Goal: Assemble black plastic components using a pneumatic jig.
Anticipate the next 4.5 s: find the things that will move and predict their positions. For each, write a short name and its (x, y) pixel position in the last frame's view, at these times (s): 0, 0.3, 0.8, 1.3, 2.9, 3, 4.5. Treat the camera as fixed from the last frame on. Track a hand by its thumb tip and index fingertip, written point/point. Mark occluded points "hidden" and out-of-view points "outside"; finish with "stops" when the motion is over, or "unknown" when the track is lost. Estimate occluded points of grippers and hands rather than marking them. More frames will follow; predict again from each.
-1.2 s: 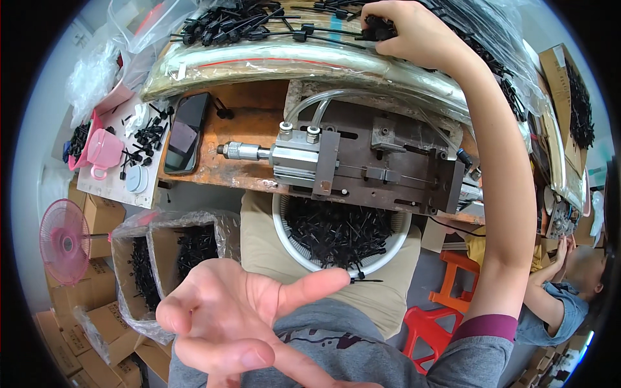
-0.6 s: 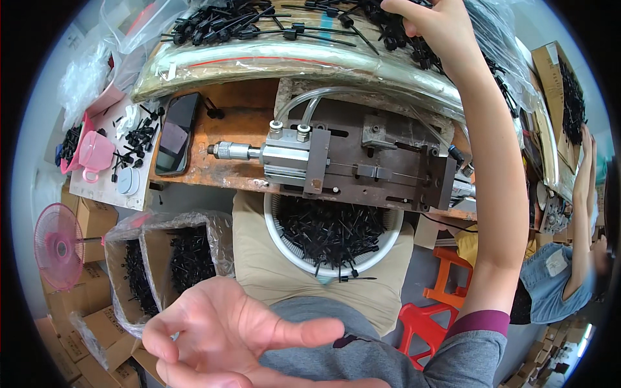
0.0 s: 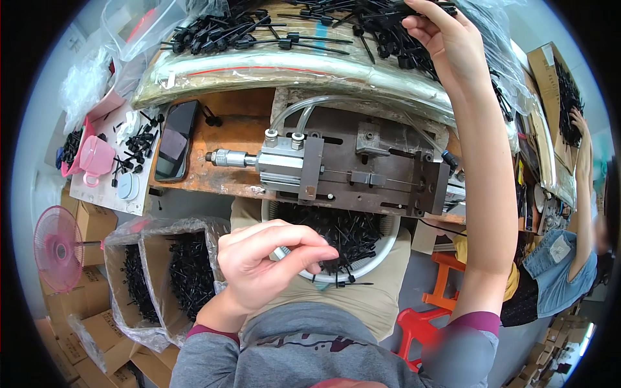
bunch of black plastic stem components: (419, 12) (429, 29) (412, 166) (376, 222) (375, 231) (371, 231) (318, 229)
left hand: (321, 245)/(320, 242) (318, 233)/(322, 221) (325, 217)/(314, 186) (365, 250)/(362, 222) (356, 214)/(382, 207) (347, 204)/(384, 206) (273, 201)/(337, 215)
right hand: outside/(412, 1) (432, 26)/(423, 15) (401, 168)/(399, 152) (373, 235)/(368, 211) (380, 241)/(378, 220) (372, 243)/(366, 221) (355, 231)/(362, 212)

